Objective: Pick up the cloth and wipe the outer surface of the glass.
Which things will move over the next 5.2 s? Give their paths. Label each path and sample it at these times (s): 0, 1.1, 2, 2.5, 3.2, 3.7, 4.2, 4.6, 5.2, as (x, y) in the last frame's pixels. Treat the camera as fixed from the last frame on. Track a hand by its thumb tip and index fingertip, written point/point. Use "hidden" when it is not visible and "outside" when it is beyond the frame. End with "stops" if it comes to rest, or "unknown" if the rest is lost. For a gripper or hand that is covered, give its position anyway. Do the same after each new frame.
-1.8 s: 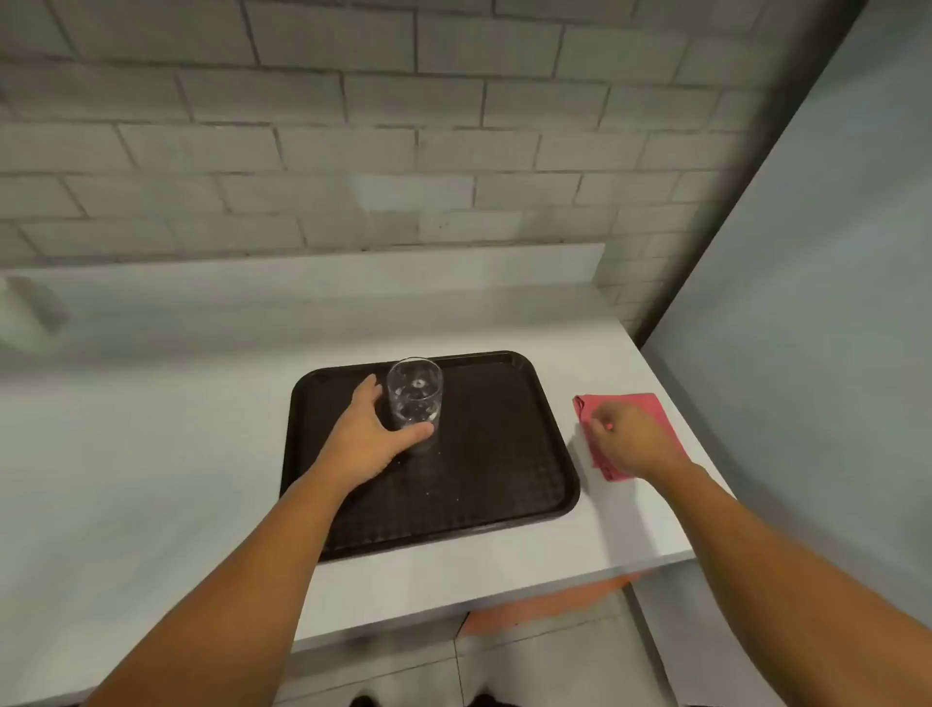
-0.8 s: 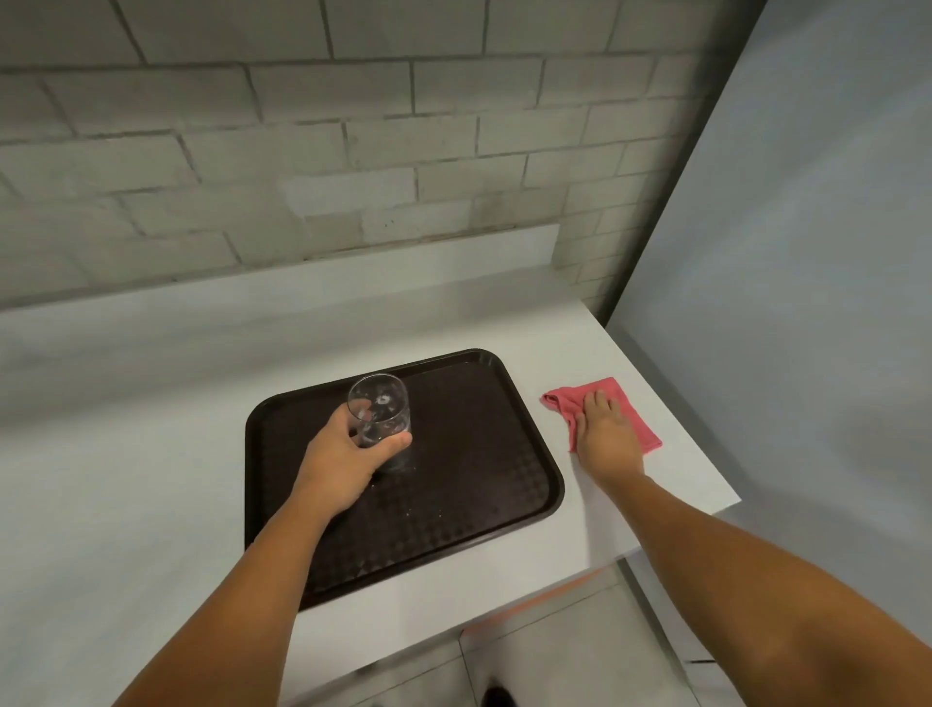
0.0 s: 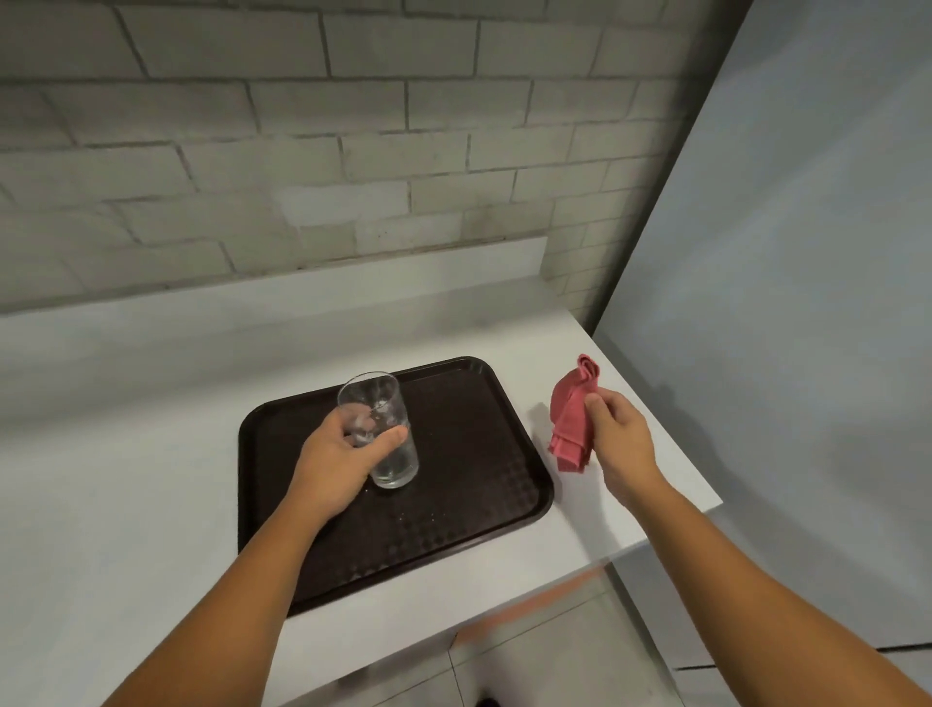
clear drinking glass: (380, 430) (362, 391) (349, 377) (346, 380) (347, 382) (349, 376) (379, 400) (354, 379) (355, 358)
pink cloth: (572, 413) (353, 363) (347, 347) (344, 348) (372, 372) (342, 367) (363, 310) (363, 330) (380, 329)
left hand: (402, 431)/(375, 412) (368, 362)/(378, 364) (356, 344)/(366, 355) (339, 344)/(357, 352) (345, 331)/(375, 356) (349, 331)/(379, 339) (366, 337)/(393, 361) (328, 312)/(376, 333) (321, 298)/(389, 316)
right hand: (595, 395)/(582, 393) (379, 373)/(379, 305) (374, 361)/(369, 294) (372, 373)/(372, 308) (391, 381)/(376, 324) (384, 383)/(360, 324) (390, 318)/(368, 265) (385, 337)/(361, 283) (401, 353)/(380, 292)

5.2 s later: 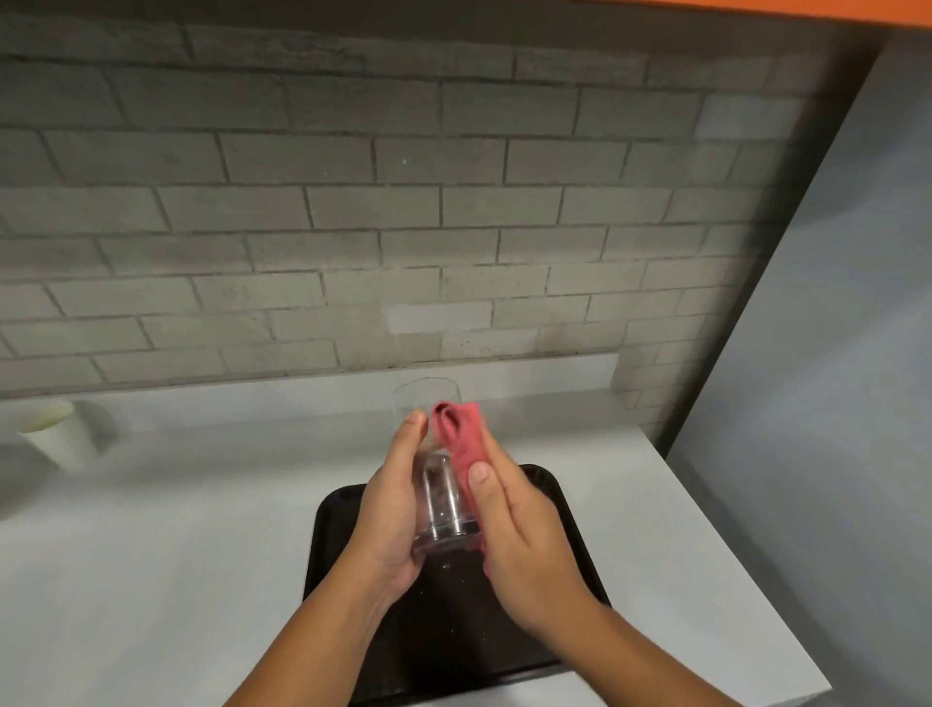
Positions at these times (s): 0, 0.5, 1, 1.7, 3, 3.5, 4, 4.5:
clear drinking glass: (437, 466) (426, 461) (436, 471) (445, 481) (436, 488) (428, 489) (433, 489) (422, 493)
pink cloth: (465, 449) (462, 497) (461, 468) (452, 429) (439, 444) (423, 440) (450, 431) (419, 446)
left hand: (418, 413)/(469, 431) (406, 412)/(443, 437) (402, 418)/(466, 438) (414, 414)/(454, 432) (422, 425)/(445, 446) (415, 428)/(456, 442) (412, 426)/(448, 459) (398, 417)/(447, 437)
right hand: (478, 470)/(467, 414) (470, 487)/(453, 436) (481, 464)/(468, 417) (469, 460)/(476, 402) (459, 456)/(467, 406) (441, 461)/(442, 405) (454, 430)/(454, 393) (437, 466)/(439, 414)

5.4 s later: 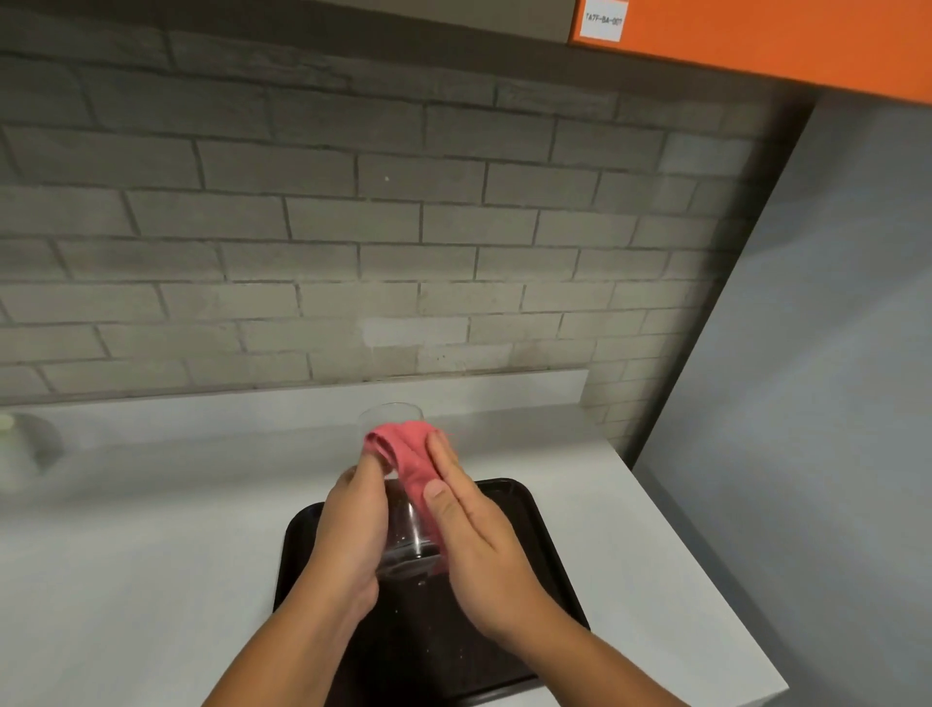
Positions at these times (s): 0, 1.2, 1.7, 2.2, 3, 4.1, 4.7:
clear drinking glass: (403, 493) (393, 490) (401, 491) (390, 488) (394, 503) (388, 510) (394, 511)
pink cloth: (409, 461) (427, 510) (434, 493) (396, 447) (409, 450) (396, 461) (413, 479)
left hand: (390, 425)/(419, 453) (366, 420)/(403, 456) (369, 426)/(403, 461) (375, 418)/(419, 443) (357, 436)/(401, 462) (355, 448)/(395, 477) (357, 440)/(396, 467)
right hand: (434, 476)/(433, 424) (434, 493)/(417, 444) (442, 475)/(415, 434) (419, 470)/(414, 418) (422, 476)/(420, 421) (409, 474)/(410, 424) (426, 484)/(422, 434)

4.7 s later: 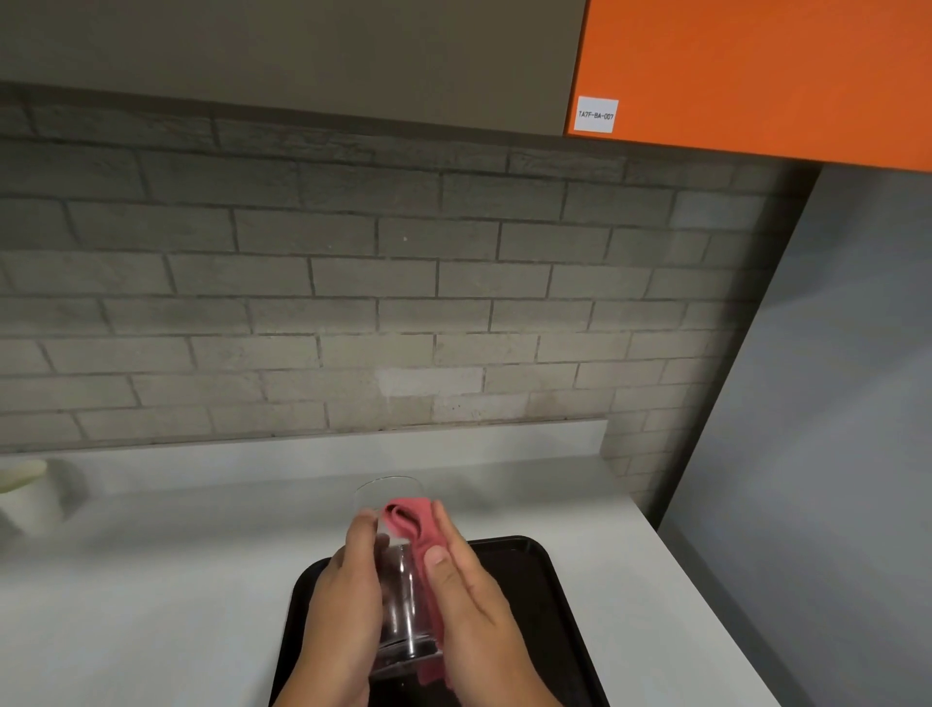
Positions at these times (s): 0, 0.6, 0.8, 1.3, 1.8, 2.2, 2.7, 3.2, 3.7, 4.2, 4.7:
clear drinking glass: (400, 576) (404, 566) (403, 572) (402, 562) (405, 573) (419, 560) (406, 558) (411, 555) (410, 544) (397, 542) (404, 565)
pink cloth: (419, 544) (445, 588) (442, 608) (421, 536) (405, 531) (436, 515) (396, 516) (404, 506) (430, 503) (403, 508) (421, 532)
left hand: (366, 500)/(404, 527) (364, 504)/(413, 533) (357, 510)/(381, 531) (370, 495)/(418, 525) (400, 501)/(437, 519) (386, 497)/(426, 527) (405, 503)/(433, 524) (379, 489)/(429, 517) (374, 488)/(409, 518) (364, 485)/(398, 513) (372, 508)/(412, 548)
right hand: (432, 549)/(430, 496) (456, 552)/(426, 527) (456, 565)/(431, 540) (442, 547)/(435, 494) (423, 550)/(424, 491) (449, 511)/(445, 468) (423, 532)/(418, 479) (415, 525)/(416, 465) (434, 506)/(438, 456) (423, 516)/(428, 466) (438, 528)/(430, 495)

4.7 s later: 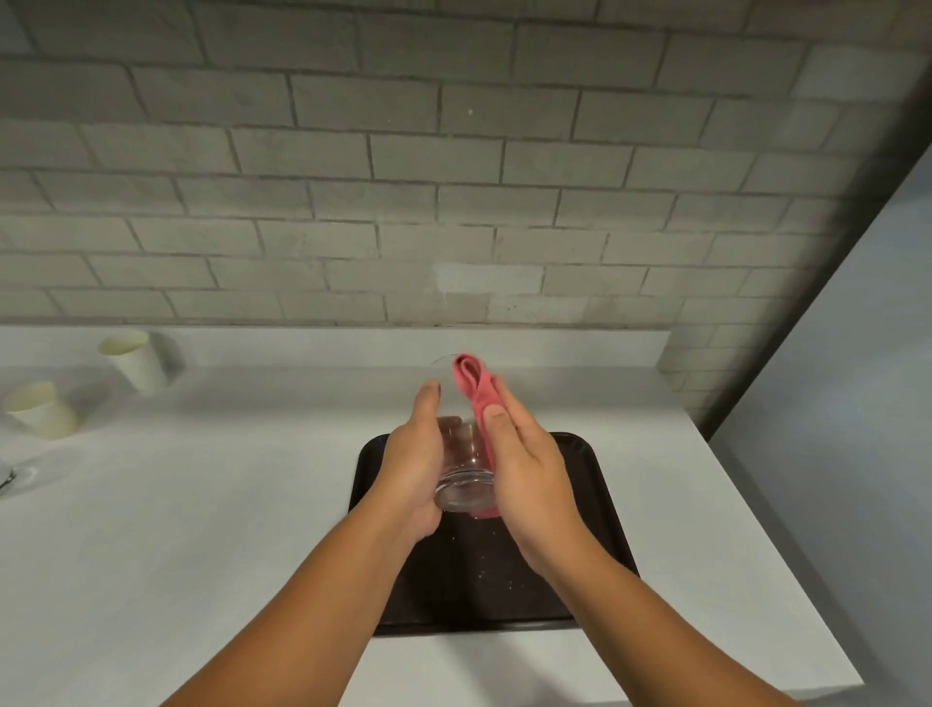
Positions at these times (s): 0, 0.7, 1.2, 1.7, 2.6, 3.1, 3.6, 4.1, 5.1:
clear drinking glass: (462, 434) (474, 409) (470, 409) (470, 412) (464, 412) (468, 417) (464, 430) (471, 418) (457, 417)
pink cloth: (479, 405) (500, 395) (483, 371) (501, 397) (502, 419) (501, 432) (492, 446) (503, 411) (493, 420)
left hand: (433, 382)/(468, 422) (460, 350)/(476, 393) (457, 347)/(480, 389) (452, 353)/(472, 391) (443, 351)/(473, 388) (430, 356)/(447, 390) (459, 375)/(444, 404) (500, 388)/(475, 381) (474, 389)/(478, 405)
right hand: (496, 403)/(488, 374) (514, 376)/(493, 351) (505, 377)/(493, 336) (512, 383)/(486, 355) (513, 395)/(477, 381) (510, 398)/(470, 402) (499, 411)/(468, 411) (507, 391)/(503, 350) (504, 382)/(471, 374)

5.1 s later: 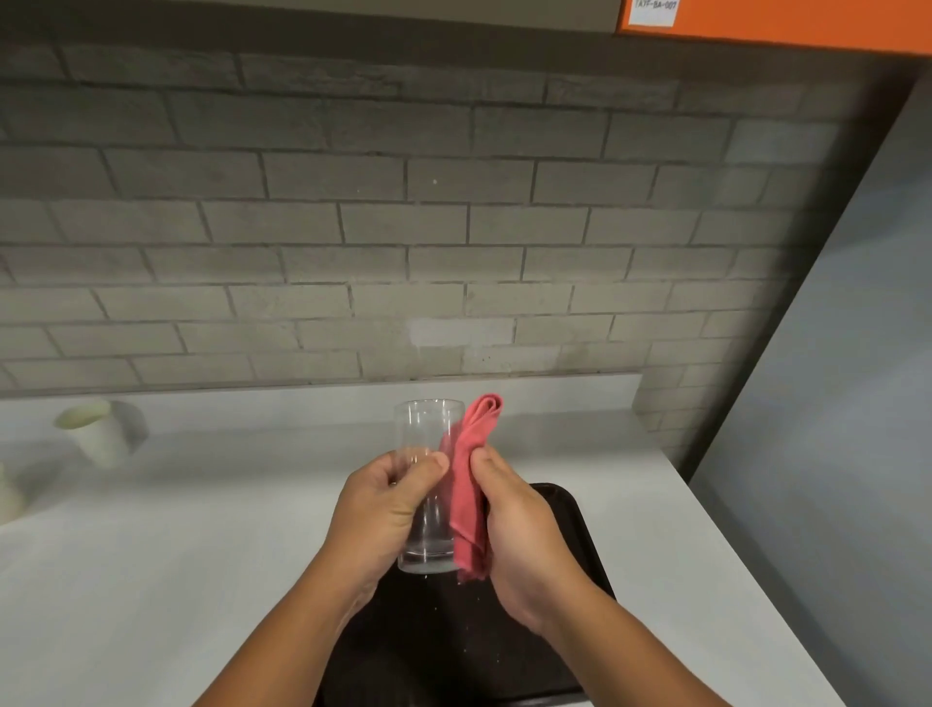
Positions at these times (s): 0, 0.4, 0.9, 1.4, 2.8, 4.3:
clear drinking glass: (430, 485) (439, 497) (432, 476) (433, 476) (433, 475) (420, 469)
pink cloth: (467, 485) (480, 480) (466, 471) (436, 422) (466, 473) (455, 460)
left hand: (446, 455)/(451, 471) (454, 465)/(451, 463) (447, 445)/(447, 464) (441, 438)/(462, 454) (442, 429)/(449, 454) (439, 432)/(434, 455)
right hand: (477, 446)/(444, 438) (490, 445)/(449, 450) (472, 454)/(451, 426) (443, 427)/(447, 372) (476, 439)/(447, 416) (456, 422)/(439, 400)

